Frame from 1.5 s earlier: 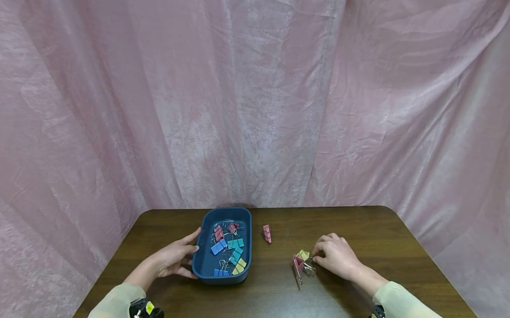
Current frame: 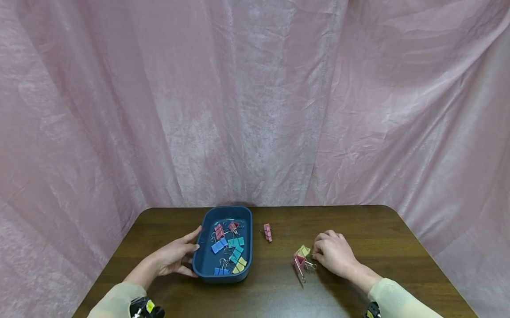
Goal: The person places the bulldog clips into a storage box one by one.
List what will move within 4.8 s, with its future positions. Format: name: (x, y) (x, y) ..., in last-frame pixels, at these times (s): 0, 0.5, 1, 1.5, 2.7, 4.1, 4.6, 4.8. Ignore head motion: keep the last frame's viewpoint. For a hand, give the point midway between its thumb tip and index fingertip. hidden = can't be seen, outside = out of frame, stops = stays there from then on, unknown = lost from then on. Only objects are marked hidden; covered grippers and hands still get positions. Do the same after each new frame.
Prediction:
yellow bulldog clip: (304, 251) (304, 250) (304, 244) (303, 240) (302, 229) (300, 213) (291, 210) (286, 208)
right hand: (312, 256) (314, 255) (318, 247) (315, 243) (313, 232) (309, 217) (300, 213) (295, 212)

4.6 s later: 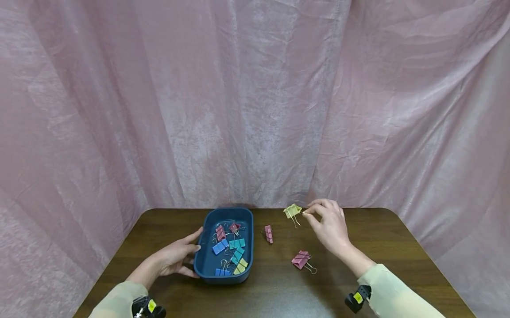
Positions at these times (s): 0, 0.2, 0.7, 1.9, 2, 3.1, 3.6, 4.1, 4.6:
yellow bulldog clip: (292, 211) (288, 209) (280, 205) (263, 206) (262, 207) (234, 224) (227, 233) (222, 234) (221, 254)
right hand: (301, 215) (297, 213) (289, 208) (272, 209) (271, 210) (245, 224) (238, 230) (233, 232) (231, 226)

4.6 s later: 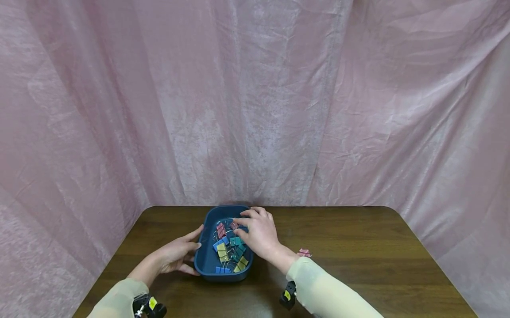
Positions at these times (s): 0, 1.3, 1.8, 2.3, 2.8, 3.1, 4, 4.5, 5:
right hand: (232, 225) (244, 216) (251, 214) (260, 212) (274, 209) (284, 209) (303, 215) (312, 219) (317, 225)

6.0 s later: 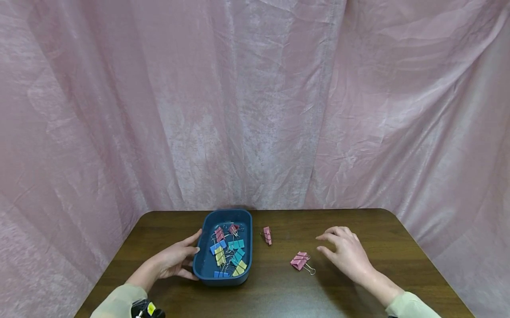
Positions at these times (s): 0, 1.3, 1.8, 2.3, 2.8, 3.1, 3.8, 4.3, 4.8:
pink bulldog clip: (300, 261) (300, 261) (299, 260) (299, 260) (304, 257) (307, 256) (308, 254) stops
right hand: (314, 243) (308, 257) (308, 256) (307, 256) (308, 253) (311, 250) (312, 248) stops

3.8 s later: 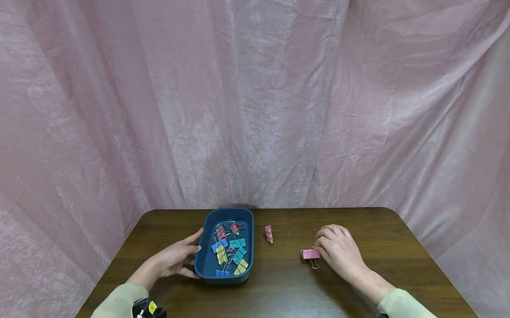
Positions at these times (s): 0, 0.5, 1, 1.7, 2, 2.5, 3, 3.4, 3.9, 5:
pink bulldog clip: (310, 254) (311, 253) (313, 251) (315, 241) (316, 237) (313, 232) (307, 223) (300, 218) (290, 215) (268, 215)
right hand: (314, 247) (315, 246) (317, 245) (320, 234) (321, 230) (319, 224) (313, 216) (306, 212) (296, 208) (273, 207)

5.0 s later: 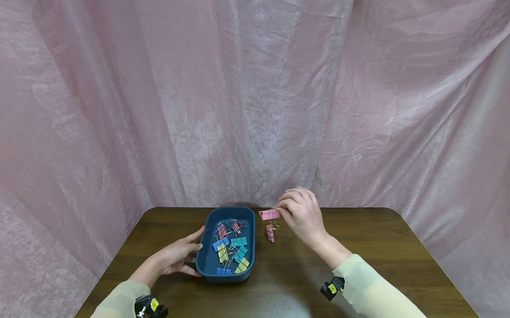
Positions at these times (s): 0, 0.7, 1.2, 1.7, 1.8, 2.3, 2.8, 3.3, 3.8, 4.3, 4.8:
pink bulldog clip: (269, 215) (255, 217) (247, 218) (242, 219) (241, 220) (233, 222) (230, 224) (228, 227) (232, 244) stops
right hand: (275, 206) (260, 209) (250, 209) (244, 210) (243, 211) (235, 213) (231, 213) (230, 216) (226, 216) (232, 212) (239, 209)

